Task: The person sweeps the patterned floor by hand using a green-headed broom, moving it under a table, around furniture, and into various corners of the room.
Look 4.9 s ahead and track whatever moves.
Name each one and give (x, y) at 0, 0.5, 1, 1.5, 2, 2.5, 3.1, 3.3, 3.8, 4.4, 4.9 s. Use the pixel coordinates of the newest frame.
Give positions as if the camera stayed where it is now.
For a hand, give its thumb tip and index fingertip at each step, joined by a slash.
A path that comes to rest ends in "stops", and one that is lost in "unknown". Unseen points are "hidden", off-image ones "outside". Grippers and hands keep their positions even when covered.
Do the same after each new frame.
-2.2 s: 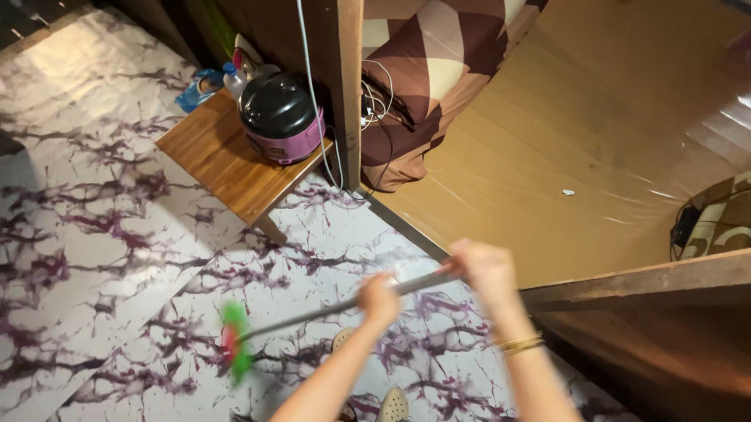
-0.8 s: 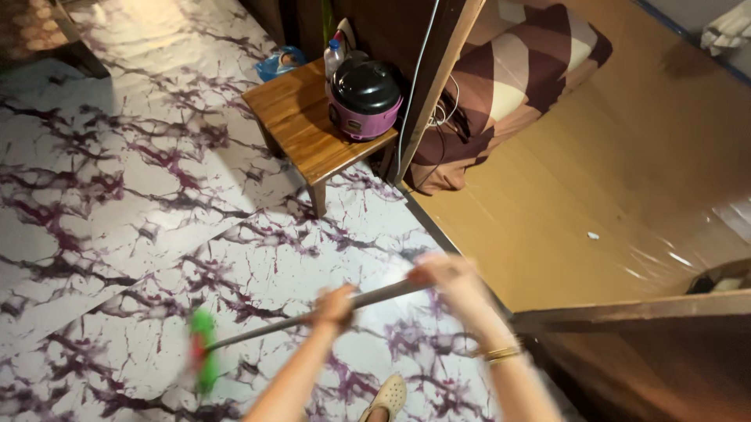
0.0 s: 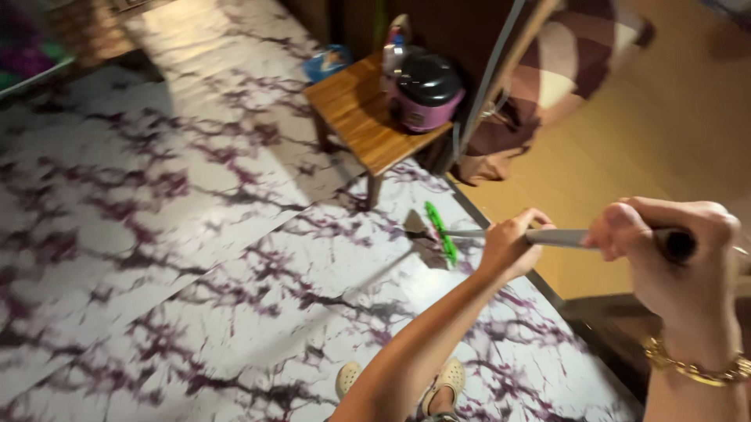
green-headed broom with gray handle: (475, 234) (242, 350) (216, 329) (311, 86) (287, 151) (266, 136) (200, 72) (151, 108) (137, 195) outside outside
left hand: (547, 231)/(544, 225) (312, 292)/(307, 285) (293, 269)/(285, 258) (358, 100)/(351, 91) (331, 141)/(319, 135) (312, 107)/(311, 101) (268, 71)/(268, 74) (227, 97)/(231, 105) (196, 176)/(196, 183) outside outside
right hand: (614, 206)/(600, 241) (286, 245)/(305, 274) (307, 165)/(309, 192) (316, 87)/(311, 88) (340, 15)/(345, 45) outside/(352, 16) outside/(221, 2) outside (173, 76)/(183, 96) outside outside

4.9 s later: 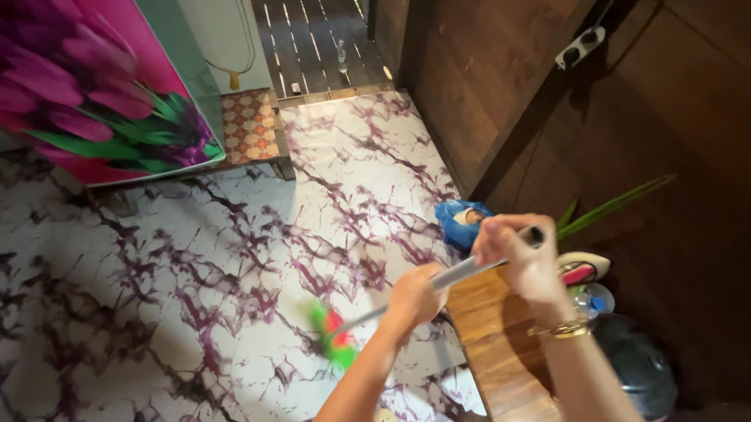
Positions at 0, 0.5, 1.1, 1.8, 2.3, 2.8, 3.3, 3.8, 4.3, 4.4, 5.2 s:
green-headed broom with gray handle: (375, 313) (308, 335) (358, 151) (286, 225) (413, 66) (435, 66) (355, 171) (435, 41) (372, 109) (346, 146) (421, 9)
left hand: (444, 284)/(445, 280) (369, 305)/(362, 298) (413, 176)/(416, 169) (343, 212)/(341, 204) (451, 100)/(451, 90) (490, 63)/(485, 71) (392, 175)/(389, 170) (479, 33)/(476, 32) (420, 108)/(408, 104) (385, 149)/(375, 141) (461, 24)/(461, 17)
right hand: (489, 221)/(485, 246) (418, 234)/(420, 264) (362, 129)/(363, 132) (377, 131)/(376, 156) (430, 30)/(431, 33) outside (429, 96)/(428, 109) outside (442, 4)/(437, 24) (404, 57)/(402, 80) outside

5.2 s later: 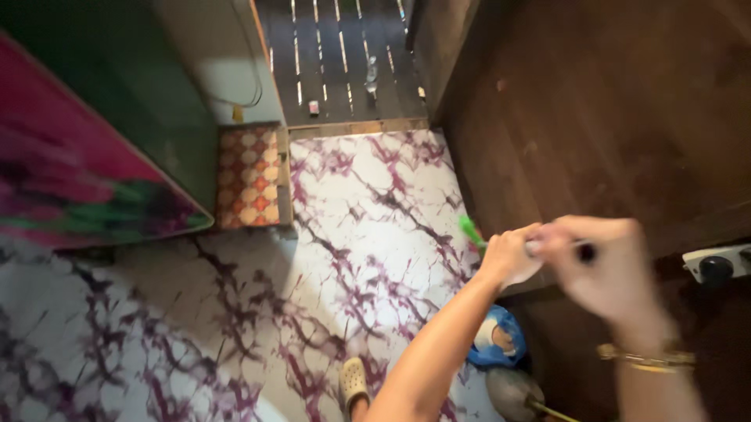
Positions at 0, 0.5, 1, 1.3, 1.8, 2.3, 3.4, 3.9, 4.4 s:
green-headed broom with gray handle: (483, 244) (337, 252) (318, 234) (454, 155) (446, 145) (357, 224) (373, 183) (313, 211) (451, 78)
left hand: (543, 250)/(547, 232) (399, 253)/(398, 235) (395, 212)/(382, 201) (522, 153)/(533, 137) (499, 141)/(496, 134) (403, 209)/(394, 200) (417, 171)/(416, 158) (371, 192)/(348, 182) (510, 51)/(503, 59)
right hand: (549, 240)/(544, 241) (456, 188)/(439, 212) (442, 142)/(431, 164) (580, 50)/(564, 83) (553, 61)/(558, 86) (450, 141)/(450, 160) (460, 87)/(453, 114) (400, 117)/(400, 139) outside

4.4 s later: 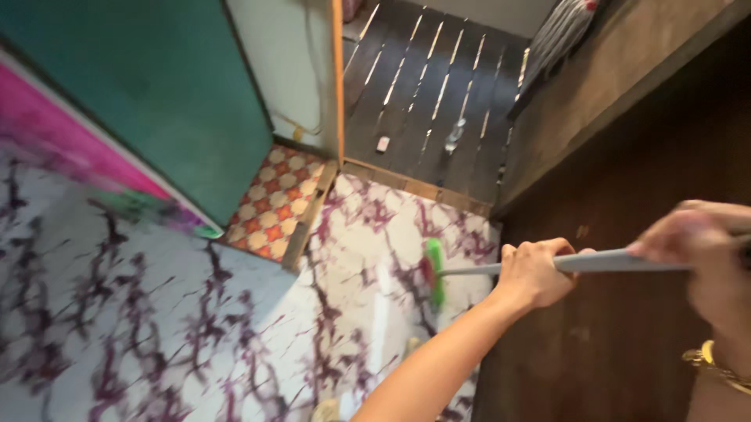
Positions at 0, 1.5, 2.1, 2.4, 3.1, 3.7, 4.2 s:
green-headed broom with gray handle: (487, 270) (508, 130) (438, 251) (346, 379) outside outside (277, 293)
left hand: (583, 261)/(572, 258) (538, 110)/(534, 106) (475, 207)/(470, 211) (393, 320)/(359, 308) (382, 335)/(364, 316) outside (262, 206)/(259, 207)
right hand: (695, 206)/(663, 244) (604, 71)/(598, 77) (536, 125)/(527, 155) (436, 259)/(441, 280) (389, 375)/(405, 370) (255, 415)/outside (202, 256)/(221, 248)

